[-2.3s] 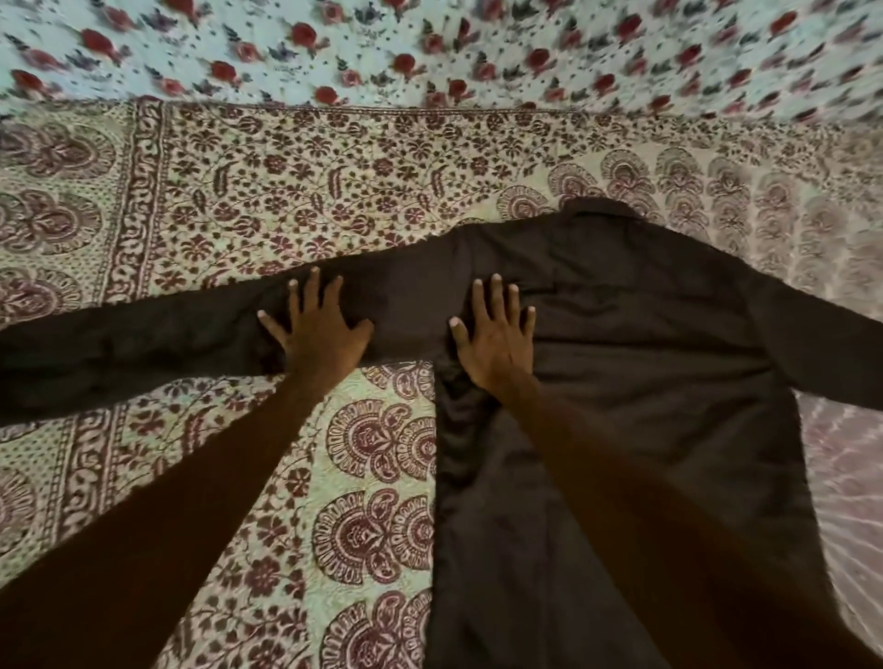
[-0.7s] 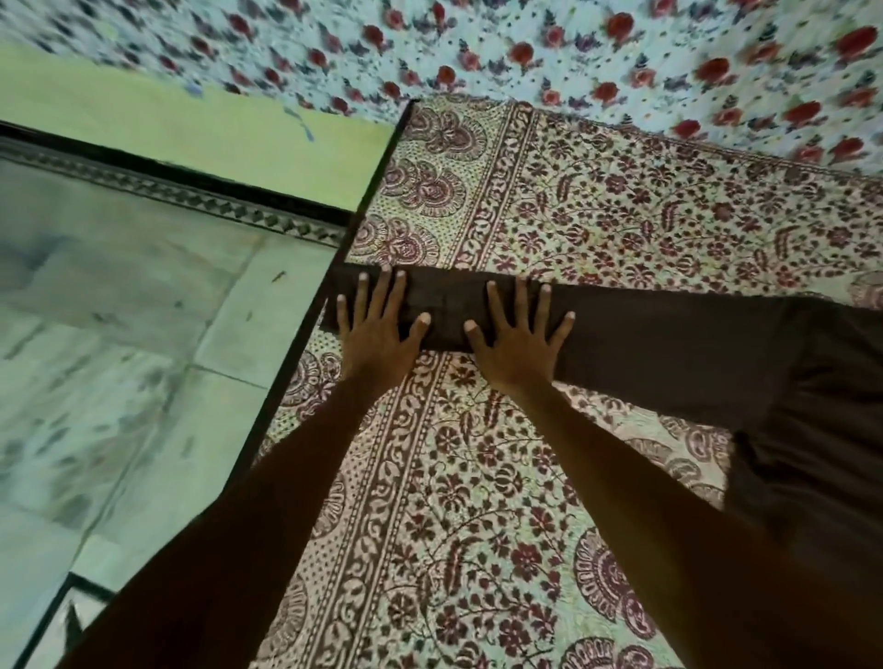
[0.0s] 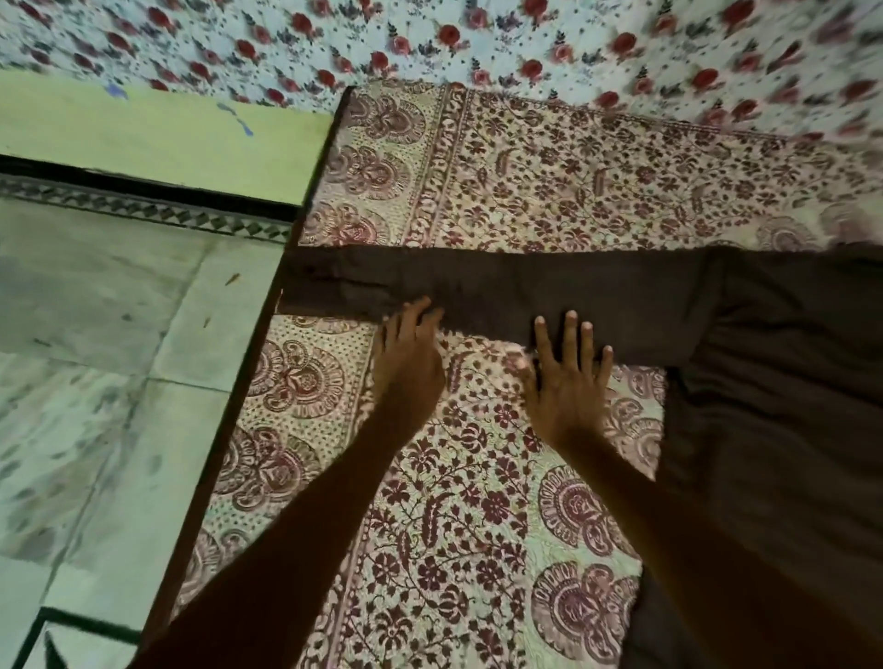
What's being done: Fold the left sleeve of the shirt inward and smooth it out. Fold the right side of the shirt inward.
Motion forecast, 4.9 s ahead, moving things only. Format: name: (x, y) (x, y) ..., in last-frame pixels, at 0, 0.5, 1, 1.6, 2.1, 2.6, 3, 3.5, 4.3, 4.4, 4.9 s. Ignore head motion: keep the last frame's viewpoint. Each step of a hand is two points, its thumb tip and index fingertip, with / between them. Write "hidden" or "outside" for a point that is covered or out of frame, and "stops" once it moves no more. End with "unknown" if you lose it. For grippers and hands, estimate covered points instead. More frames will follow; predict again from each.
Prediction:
dark brown long-sleeved shirt: (786, 441) (786, 441) (786, 441) outside (829, 537) (829, 537) (829, 537) (835, 520) outside outside outside
left hand: (437, 352)/(438, 308) (619, 471)/(627, 463) (690, 543)/(644, 544) outside (574, 606)/(552, 608) (535, 355)/(525, 337) (627, 311)/(612, 306) (730, 258)/(706, 264) outside outside outside
right hand: (527, 359)/(545, 321) (667, 534)/(676, 515) (660, 640)/(651, 593) outside (657, 667)/(644, 653) (632, 396)/(628, 388) (676, 392)/(698, 395) (720, 408)/(715, 413) outside outside outside

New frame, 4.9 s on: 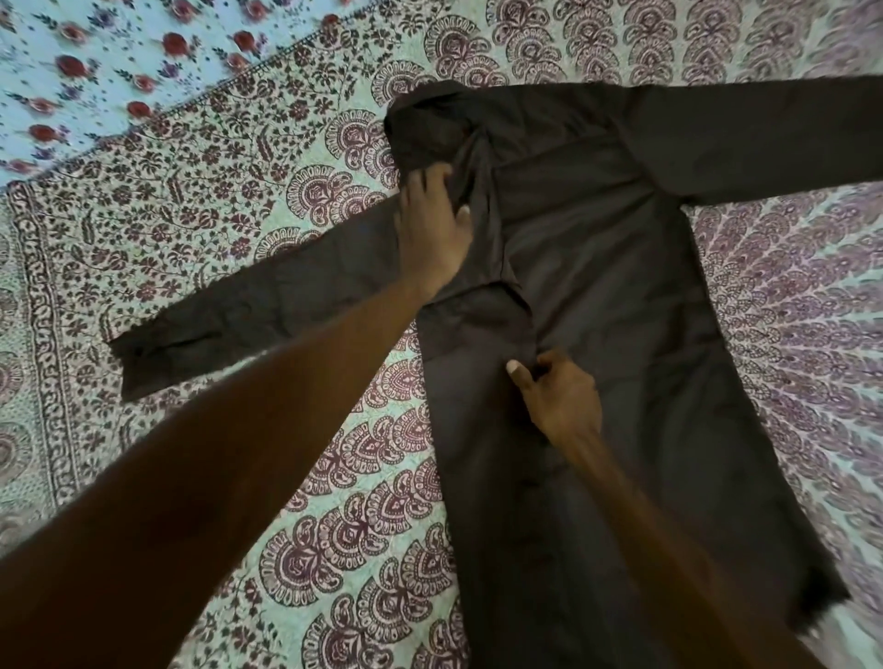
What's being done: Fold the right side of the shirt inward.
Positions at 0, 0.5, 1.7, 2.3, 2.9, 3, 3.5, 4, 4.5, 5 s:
dark brown long-sleeved shirt: (579, 338) (574, 371) (572, 396) (546, 347) (554, 398) (554, 398) (567, 379) (558, 368) stops
left hand: (466, 214)/(448, 179) (483, 521)/(480, 490) (377, 412)/(372, 374) (261, 333)/(253, 334) (397, 357)/(409, 361) (414, 363)/(424, 367) (472, 400)/(465, 392) (466, 349)/(468, 353) (453, 375)/(451, 369) (449, 372)/(446, 366)
right hand: (512, 359)/(534, 365) (533, 555)/(557, 544) (457, 422)/(460, 426) (327, 304)/(321, 305) (389, 526)/(379, 494) (442, 570)/(446, 579) (566, 585)/(568, 577) (543, 624)/(554, 600) (550, 573)/(581, 587) (543, 463)/(565, 504)

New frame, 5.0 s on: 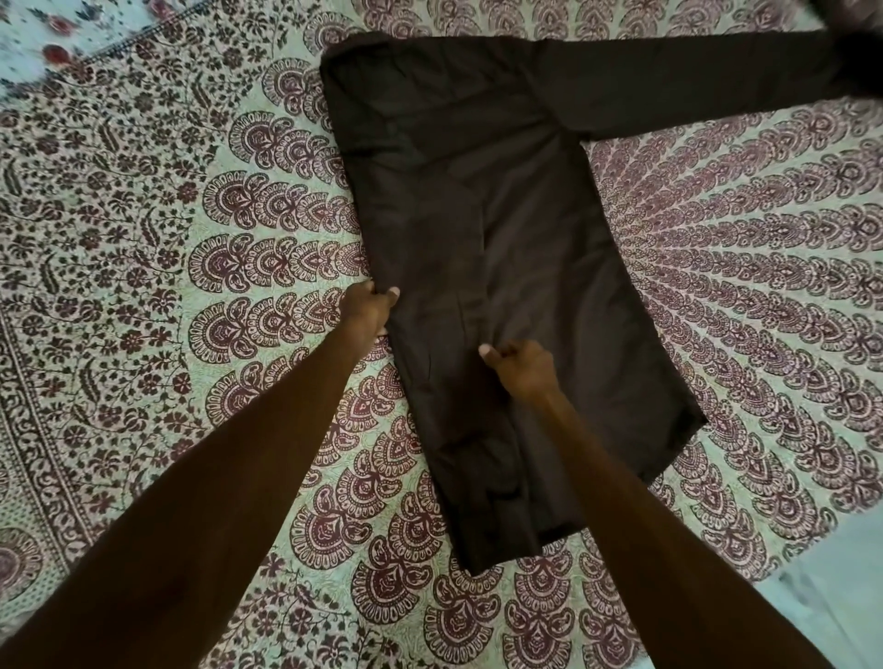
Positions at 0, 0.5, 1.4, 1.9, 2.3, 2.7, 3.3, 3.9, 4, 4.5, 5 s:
dark brown long-sleeved shirt: (497, 290) (498, 294) (498, 294) (498, 294) (498, 294) (498, 294) (484, 262) (484, 254) (482, 252) (495, 277) (495, 277)
left hand: (399, 290)/(396, 288) (399, 285)/(369, 253) (485, 499)/(438, 425) (483, 424)/(440, 378) (447, 343)/(407, 271) (379, 177)/(355, 149) (362, 117)/(350, 81) (324, 79)/(317, 56) (323, 84)/(318, 53) (414, 195)/(384, 171) (489, 236)/(476, 216)
right hand: (481, 347)/(500, 373) (489, 323)/(509, 318) (496, 484)/(489, 411) (486, 390)/(477, 344) (447, 246)/(437, 200) (418, 185)/(404, 142) (408, 168)/(402, 127) (397, 167)/(392, 125) (395, 168)/(390, 127) (427, 222)/(424, 174) (583, 210)/(580, 188)

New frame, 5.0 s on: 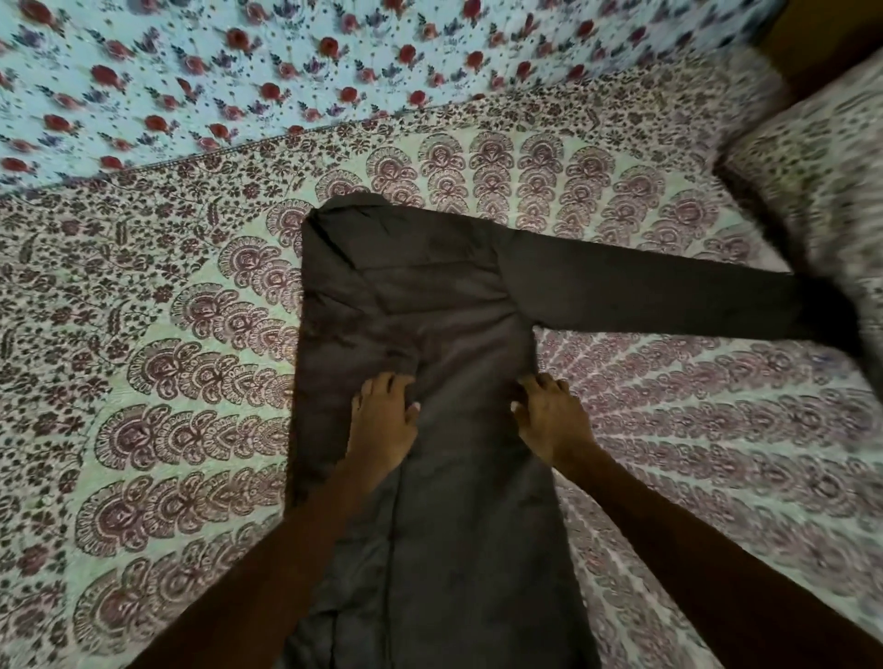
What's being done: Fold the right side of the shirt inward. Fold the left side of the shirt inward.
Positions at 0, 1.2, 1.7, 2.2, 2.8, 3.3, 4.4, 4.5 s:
dark brown long-sleeved shirt: (421, 448) (434, 433) (380, 440) (371, 443) (369, 437) (367, 457) (367, 463) (365, 466)
right hand: (510, 402)/(517, 377) (516, 422)/(517, 388) (374, 442)/(392, 389) (334, 467)/(367, 410) (331, 472)/(344, 408) (410, 514)/(416, 494) outside outside

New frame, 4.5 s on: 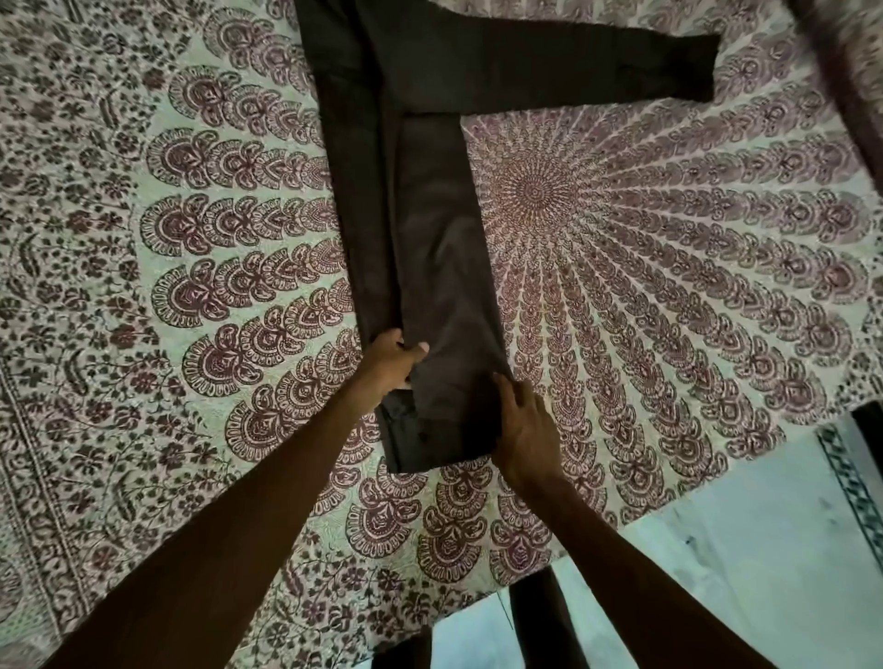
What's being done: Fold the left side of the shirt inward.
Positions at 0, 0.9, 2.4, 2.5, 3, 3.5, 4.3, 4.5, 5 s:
left hand: (426, 345)/(424, 343) (434, 404)/(429, 406) (445, 321)/(418, 290) (441, 308)/(433, 260) (418, 128)/(409, 101) (399, 120)/(395, 97) (412, 137)/(417, 118) (394, 122)/(386, 126) (371, 110)/(362, 105)
right hand: (493, 437)/(501, 373) (520, 461)/(515, 429) (502, 355)/(496, 341) (486, 320)/(482, 310) (489, 134)/(485, 84) (538, 91)/(532, 78) (565, 152)/(577, 127) (538, 171)/(563, 179) (464, 295)/(466, 293)

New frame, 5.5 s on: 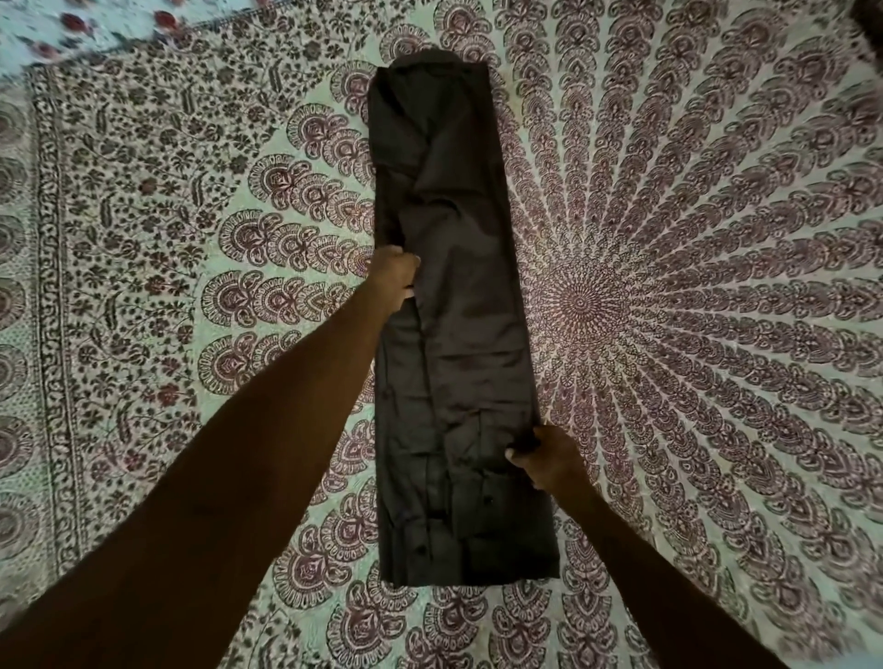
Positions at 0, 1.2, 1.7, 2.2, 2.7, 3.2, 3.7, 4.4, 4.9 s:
dark brown long-sleeved shirt: (453, 317) (456, 292) (456, 288) (453, 283) (452, 284) (451, 298) (450, 312) (451, 324) (451, 306)
left hand: (420, 261)/(420, 252) (411, 232)/(407, 220) (431, 195)/(420, 205) (417, 184)/(411, 208) (429, 179)/(427, 161) (430, 192)/(436, 179) (446, 213)/(432, 180) (463, 271)/(449, 227) (472, 321)/(453, 276)
right hand: (500, 453)/(519, 439) (476, 107)/(486, 111) (460, 81)/(473, 100) (475, 94)/(506, 106) (506, 128)/(512, 130) (502, 245)/(521, 248) (507, 323)/(519, 331) (507, 324)/(521, 344) (505, 426)/(528, 417)

